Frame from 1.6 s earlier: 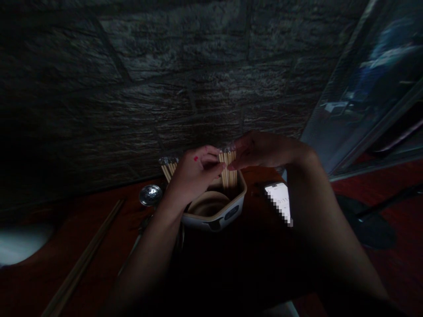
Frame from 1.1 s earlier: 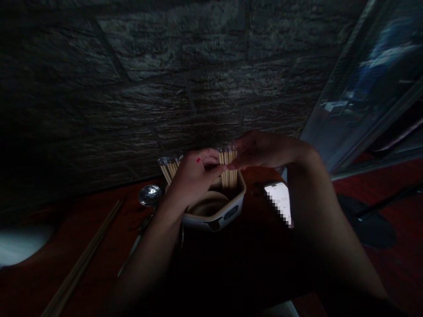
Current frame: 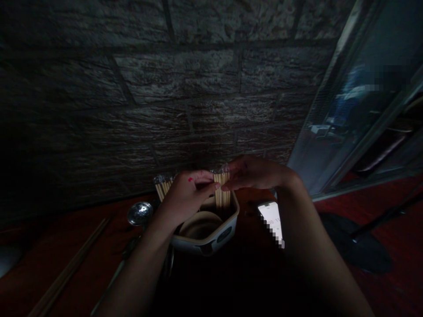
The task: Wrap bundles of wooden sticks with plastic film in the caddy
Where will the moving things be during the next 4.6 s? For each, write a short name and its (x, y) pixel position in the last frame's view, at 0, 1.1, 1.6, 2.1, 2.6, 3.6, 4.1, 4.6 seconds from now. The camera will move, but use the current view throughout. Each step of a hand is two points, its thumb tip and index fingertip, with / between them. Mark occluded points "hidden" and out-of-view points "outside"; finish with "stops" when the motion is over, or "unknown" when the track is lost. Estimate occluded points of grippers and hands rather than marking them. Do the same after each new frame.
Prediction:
left hand: (221, 185)/(223, 184) (225, 187)/(224, 189) (226, 186)/(224, 180) (225, 186)/(221, 173) (225, 186)/(222, 173) (223, 185)/(218, 172) (222, 183)/(221, 180) (223, 185)/(219, 176)

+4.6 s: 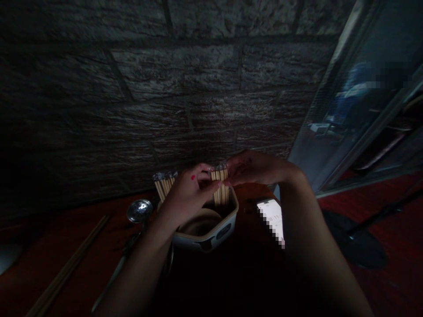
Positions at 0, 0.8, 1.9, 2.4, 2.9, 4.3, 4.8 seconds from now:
long loose wooden chopsticks: (69, 265) (69, 265) (69, 265) (38, 289) outside hidden hidden
left hand: (223, 182)/(219, 174) (208, 169)/(198, 156) (123, 159)/(126, 150) (94, 228)/(99, 226) (109, 206)/(114, 196) unknown
right hand: (227, 186)/(227, 183) (227, 169)/(221, 158) (229, 143)/(227, 148) (222, 146)/(224, 148) (215, 154)/(216, 153) (223, 150)/(221, 151) (226, 148)/(225, 149)

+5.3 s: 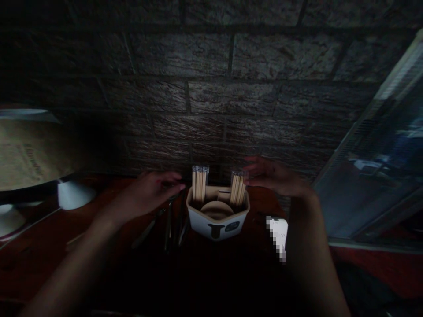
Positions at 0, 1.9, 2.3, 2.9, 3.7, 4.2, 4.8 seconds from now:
bundle of plastic-wrapped wooden chopsticks: (238, 188) (240, 182) (241, 184) (240, 181) (239, 179) (239, 184) (239, 184)
right hand: (248, 182)/(243, 160) (240, 195)/(236, 180) (244, 196)/(237, 181) (243, 198)/(236, 184) (244, 188)/(244, 180) stops

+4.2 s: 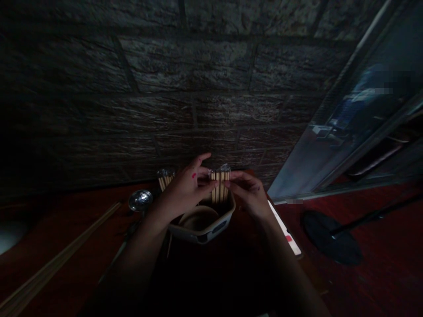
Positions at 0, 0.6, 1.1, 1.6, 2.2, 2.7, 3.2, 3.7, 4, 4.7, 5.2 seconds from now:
left hand: (218, 182)/(213, 156) (220, 182)/(218, 159) (221, 183)/(218, 158) (221, 181)/(219, 157) (222, 182)/(220, 159) (221, 181)/(223, 164) (223, 181)/(224, 169) (224, 181)/(218, 163) (223, 181)/(218, 161) (222, 180)/(218, 161) (214, 180)/(210, 159)

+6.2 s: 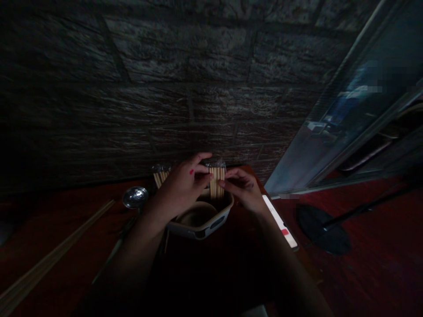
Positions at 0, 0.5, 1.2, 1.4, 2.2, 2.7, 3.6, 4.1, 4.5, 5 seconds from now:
left hand: (214, 174)/(214, 156) (220, 177)/(218, 157) (221, 176)/(219, 165) (220, 175)/(219, 164) (220, 176)/(215, 157) (220, 176)/(215, 156) (221, 177)/(217, 156) stops

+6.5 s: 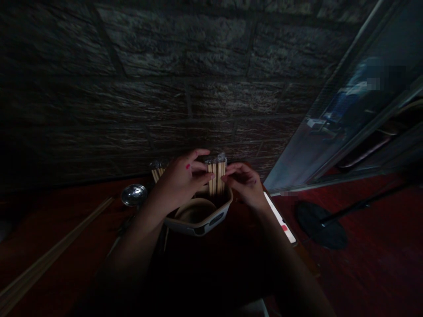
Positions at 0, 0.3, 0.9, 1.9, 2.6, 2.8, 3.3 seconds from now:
left hand: (217, 175)/(213, 154) (218, 174)/(215, 164) (218, 174)/(218, 171) (217, 175)/(220, 171) stops

